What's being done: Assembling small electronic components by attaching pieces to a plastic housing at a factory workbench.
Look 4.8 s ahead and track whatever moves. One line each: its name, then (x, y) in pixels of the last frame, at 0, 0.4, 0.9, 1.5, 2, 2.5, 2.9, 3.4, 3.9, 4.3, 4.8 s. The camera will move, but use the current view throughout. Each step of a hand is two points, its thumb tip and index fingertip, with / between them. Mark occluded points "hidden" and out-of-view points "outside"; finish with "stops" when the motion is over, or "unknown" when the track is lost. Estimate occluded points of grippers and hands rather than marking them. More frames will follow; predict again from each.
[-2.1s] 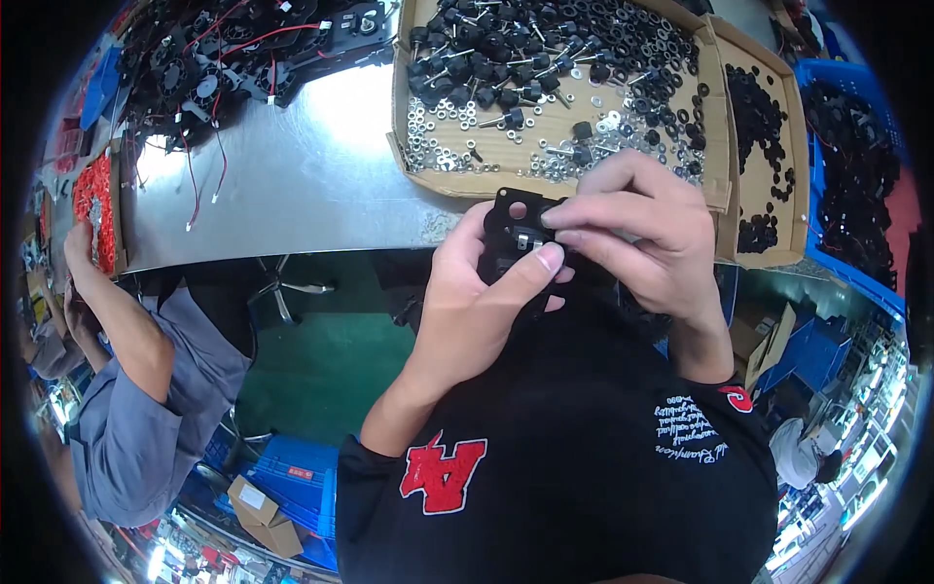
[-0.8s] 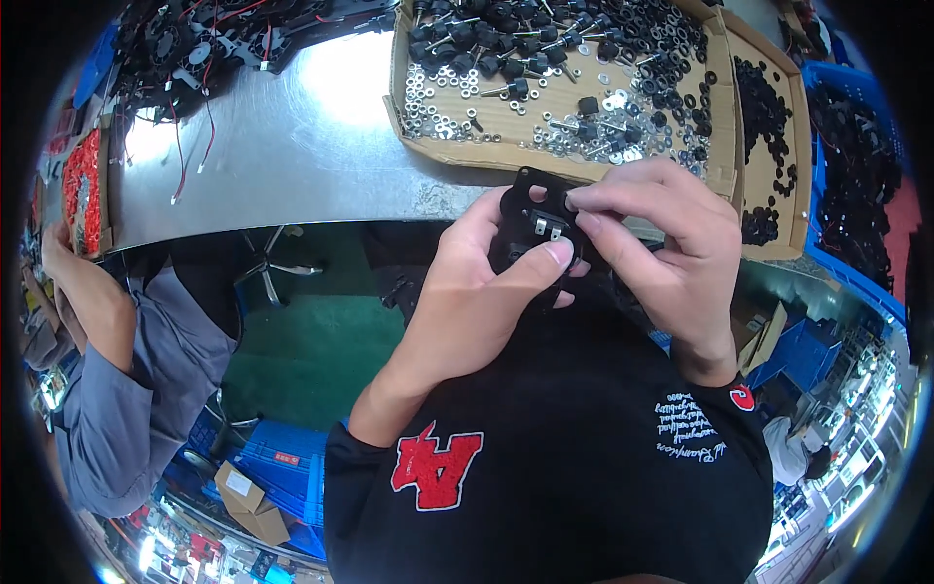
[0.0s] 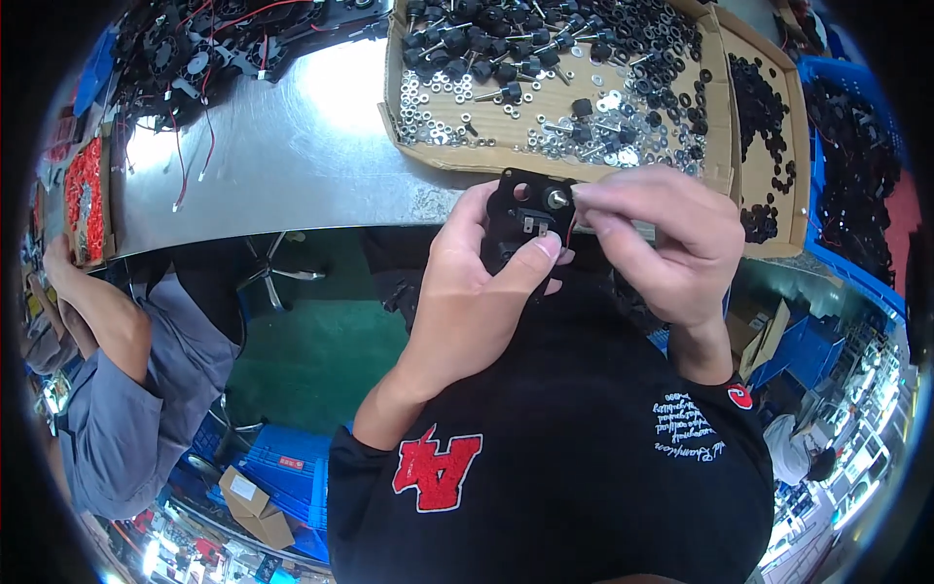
black plastic fan housing with red wire: (530, 231) (526, 232) (526, 230) (531, 231) (526, 229) (522, 229) (515, 217) (408, 236) (431, 284) (429, 259) (447, 234)
small silver nut: hidden (553, 197) (555, 196) (559, 196) (557, 198) (556, 196) (543, 181) (414, 193) (435, 248) (441, 220) (464, 196)
left hand: (559, 236)/(537, 192) (557, 238)/(538, 193) (556, 239)/(535, 189) (558, 241)/(533, 187) (554, 239)/(530, 189) (553, 243)/(517, 193) (544, 221)/(516, 177) (426, 238)/(410, 189) (427, 275)/(437, 240) (434, 260)/(449, 214) (462, 224)/(468, 187)
right hand: (613, 211)/(597, 182) (586, 212)/(572, 187) (586, 209)/(577, 187) (582, 208)/(595, 200) (576, 219)/(589, 207) (555, 216)/(586, 207) (619, 175)/(619, 146) (644, 182)/(649, 169) (534, 100)/(539, 90) (531, 107)/(538, 100) (557, 115)/(558, 114)

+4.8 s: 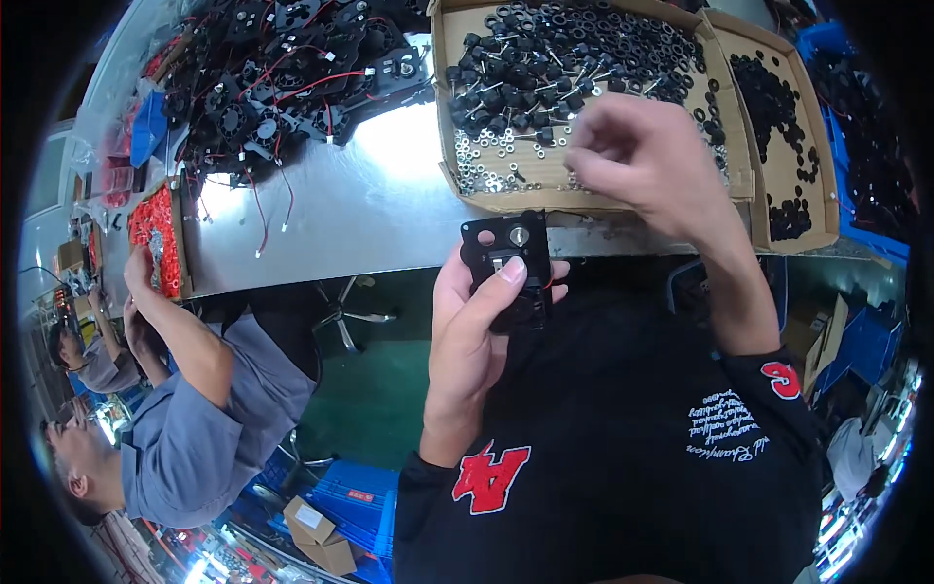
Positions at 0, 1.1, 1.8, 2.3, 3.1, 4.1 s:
black plastic fan housing with red wire: (508, 269) (559, 245) (563, 220) (562, 219) (542, 212) (535, 219)
small silver nut: hidden hidden (585, 181) (578, 180) (568, 179) (561, 190)
left hand: (519, 259)/(522, 227) (587, 234)/(574, 201) (599, 232)/(554, 183) (596, 232)/(549, 181) (577, 225)/(528, 180) (565, 235)/(517, 185)
right hand: (586, 156)/(587, 154) (608, 221)/(593, 199) (609, 197)/(610, 174) (588, 183)/(613, 177) (578, 189)/(599, 167) (553, 243)/(584, 187)

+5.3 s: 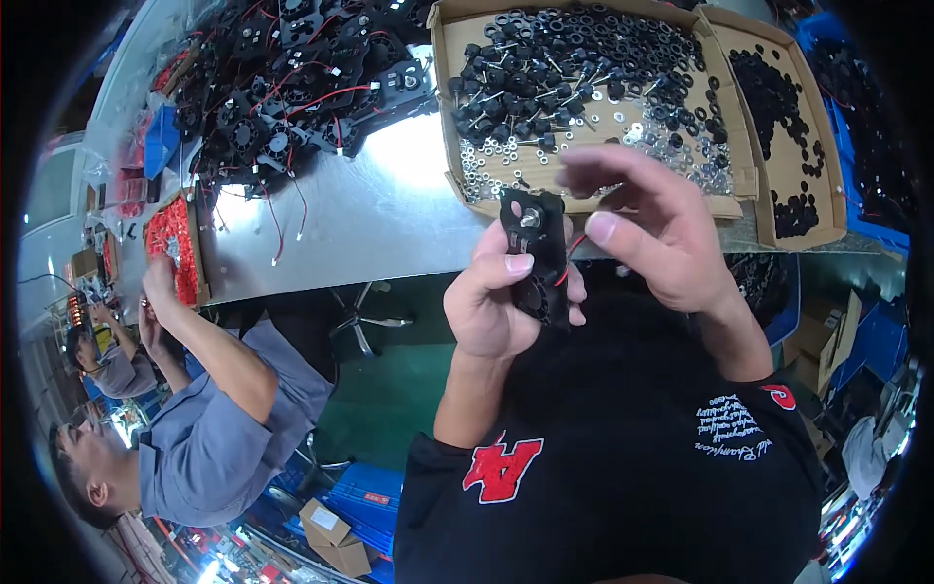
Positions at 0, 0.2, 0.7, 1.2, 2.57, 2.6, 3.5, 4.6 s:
black plastic fan housing with red wire: (536, 254) (549, 256) (610, 256) (578, 250) hidden hidden hidden hidden
small silver nut: (530, 219) (535, 222) (593, 221) (572, 214) hidden hidden hidden hidden
left hand: (512, 255)/(553, 209) (524, 249)/(572, 217) (587, 245)/(625, 214) (569, 244)/(581, 202) (475, 206)/(439, 197) (482, 200)/(446, 191) (486, 197)/(451, 185) (602, 233)/(573, 178)
right hand: (603, 217)/(575, 165) (595, 236)/(572, 200) (647, 229)/(629, 186) (694, 247)/(688, 203) (850, 97)/(849, 96) (852, 99)/(850, 98) unknown

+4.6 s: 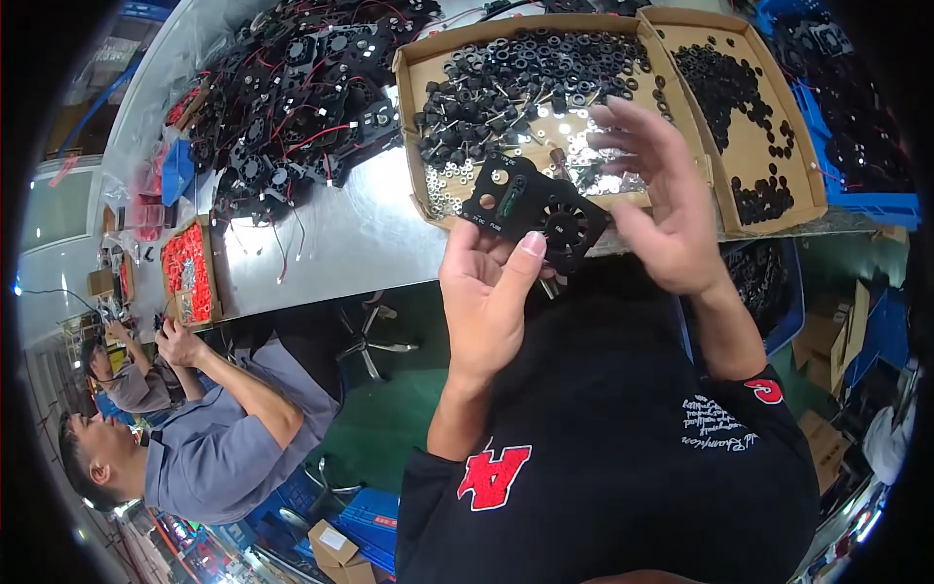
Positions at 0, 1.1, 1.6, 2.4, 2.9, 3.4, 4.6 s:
black plastic fan housing with red wire: (534, 212) (510, 232) (501, 224) (503, 260) (490, 268) (506, 271) (515, 255)
left hand: (540, 234)/(515, 189) (535, 287)/(484, 220) (471, 241)/(475, 225) (525, 276)/(510, 225) (524, 269)/(514, 236) (545, 263)/(533, 245) (553, 244)/(548, 227)
right hand: (627, 205)/(618, 108) (569, 250)/(547, 209) (546, 312)/(542, 267) (533, 285)/(515, 284) (675, 97)/(667, 80) (612, 89)/(621, 81) (603, 100)/(605, 86)

